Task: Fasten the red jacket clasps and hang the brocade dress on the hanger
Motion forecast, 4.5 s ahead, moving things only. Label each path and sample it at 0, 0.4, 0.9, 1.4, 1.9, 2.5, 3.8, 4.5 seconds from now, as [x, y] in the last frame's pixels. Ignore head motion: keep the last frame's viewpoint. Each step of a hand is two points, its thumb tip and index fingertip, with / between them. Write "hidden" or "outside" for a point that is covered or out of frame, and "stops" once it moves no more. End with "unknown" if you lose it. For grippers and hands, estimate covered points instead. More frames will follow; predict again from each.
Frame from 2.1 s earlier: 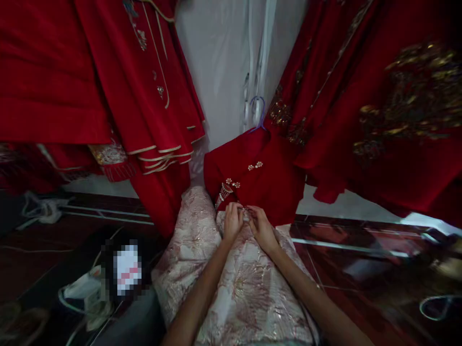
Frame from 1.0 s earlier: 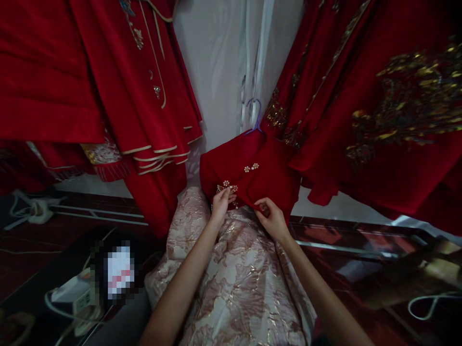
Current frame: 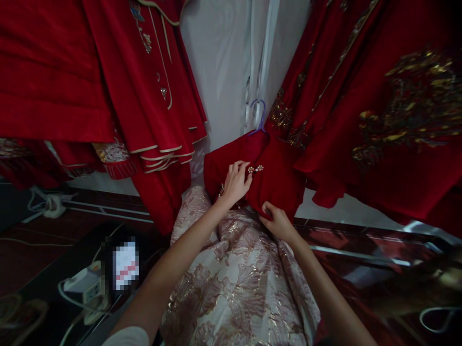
red jacket with flower clasps: [254, 177] [258, 175] [265, 175] [268, 176] [272, 175] [266, 163] [265, 178] [215, 193]
pink and gold brocade dress: [238, 279] [238, 279] [238, 279] [238, 279] [238, 279] [238, 279] [238, 279] [250, 242]
left hand: [251, 176]/[251, 165] [252, 169]/[249, 168] [254, 175]/[257, 167] [261, 171]/[261, 170] [251, 173]/[245, 174] [224, 166]/[220, 153] unknown
right hand: [262, 217]/[266, 216] [263, 216]/[267, 215] [260, 221]/[265, 219] [263, 220]/[267, 218] [263, 222]/[268, 219] [246, 172]/[267, 157] [314, 152]/[304, 176] [310, 160]/[309, 163]

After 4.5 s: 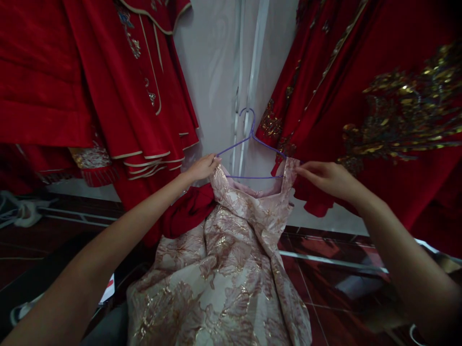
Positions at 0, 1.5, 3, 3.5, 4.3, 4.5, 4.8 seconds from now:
left hand: [220, 160]/[218, 161] [252, 192]/[250, 193] [198, 169]/[199, 172] [195, 172]/[196, 174] [194, 170]/[196, 172] [193, 171]/[194, 172] [201, 159]/[202, 161]
right hand: [296, 171]/[296, 173] [303, 174]/[298, 173] [285, 154]/[286, 156] stops

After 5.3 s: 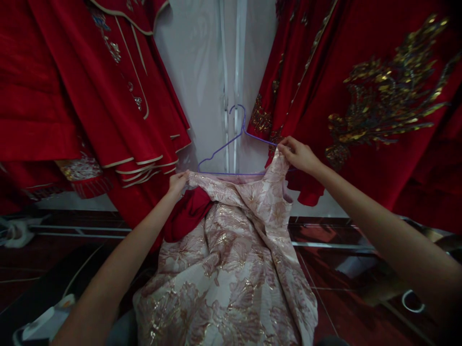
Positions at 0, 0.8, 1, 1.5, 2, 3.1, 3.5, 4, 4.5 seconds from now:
red jacket with flower clasps: [187, 214] [187, 214] [187, 214] [187, 214] [185, 202] [201, 182] [201, 181] [200, 176] [198, 179]
pink and gold brocade dress: [231, 264] [225, 262] [225, 260] [230, 258] [230, 257] [229, 262] [228, 258] [221, 261] [221, 261]
left hand: [192, 169]/[191, 174] [197, 170]/[195, 173] [198, 161]/[196, 164] [200, 165]/[200, 166] [199, 176]/[199, 174] [227, 137]/[222, 140] [221, 143]/[218, 152] [218, 157]/[221, 154] [214, 155]/[218, 154]
right hand: [279, 147]/[279, 147] [278, 147]/[279, 148] [279, 147]/[279, 148] [274, 149]/[275, 153] [275, 148]/[276, 153] [272, 154]/[274, 155] [256, 157]/[259, 161] [236, 167]/[226, 167] [237, 162]/[241, 163]

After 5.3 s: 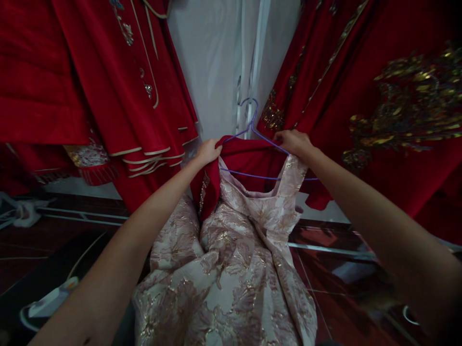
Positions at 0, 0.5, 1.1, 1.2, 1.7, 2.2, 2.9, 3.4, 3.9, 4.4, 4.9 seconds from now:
red jacket with flower clasps: [242, 165] [250, 168] [251, 167] [247, 178] [248, 184] [248, 184] [249, 185] [249, 185] [250, 185] [249, 182] [248, 178]
purple wire hanger: [251, 139] [252, 140] [253, 130] stops
left hand: [221, 147]/[225, 144] [222, 152]/[224, 145] [227, 169]/[227, 165] [237, 178]/[238, 175] [244, 184]/[243, 178] [248, 186]/[251, 182] [252, 185]/[252, 183] [251, 186]/[252, 184] [253, 186]/[253, 186] [250, 186]/[256, 182] [256, 190]/[258, 185]
right hand: [273, 148]/[276, 143] [320, 162]/[322, 148] [271, 164]/[280, 166] [256, 166]/[264, 168] [249, 182]/[254, 176] [255, 181]/[255, 176] [257, 180]/[256, 175] [256, 181]/[256, 176] [259, 183]/[255, 175] [244, 212]/[258, 181] [271, 203]/[274, 198]

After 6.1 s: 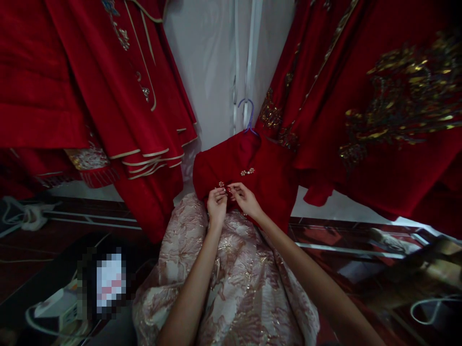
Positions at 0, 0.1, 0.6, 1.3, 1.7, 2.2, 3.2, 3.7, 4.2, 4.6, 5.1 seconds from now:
left hand: [224, 195]/[222, 190] [225, 195]/[222, 189] [226, 193]/[224, 188] [222, 193]/[221, 189] [220, 211]/[220, 206] [221, 206]/[217, 208] [227, 207]/[226, 208] [229, 211]/[228, 212] [226, 211]/[228, 210] [227, 219]/[228, 212] [232, 215]/[229, 213]
right hand: [232, 192]/[229, 187] [233, 191]/[229, 187] [231, 192]/[227, 188] [236, 194]/[231, 190] [248, 217]/[246, 207] [244, 216]/[246, 214] [233, 208]/[233, 206] [233, 211]/[232, 206] [234, 211]/[234, 208] [236, 212]/[239, 225] [244, 210]/[241, 209]

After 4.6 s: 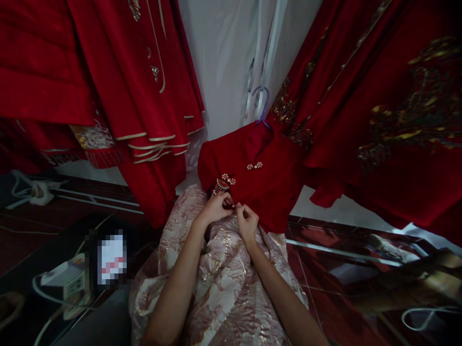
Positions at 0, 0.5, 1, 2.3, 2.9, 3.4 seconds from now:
left hand: [230, 211]/[232, 204] [235, 208]/[233, 206] [237, 205]/[234, 205] [231, 182]/[232, 182] [258, 170]/[259, 163] [259, 171]/[258, 168]
right hand: [240, 206]/[242, 218] [248, 204]/[245, 203] [251, 207]/[244, 203] [247, 214]/[249, 215] stops

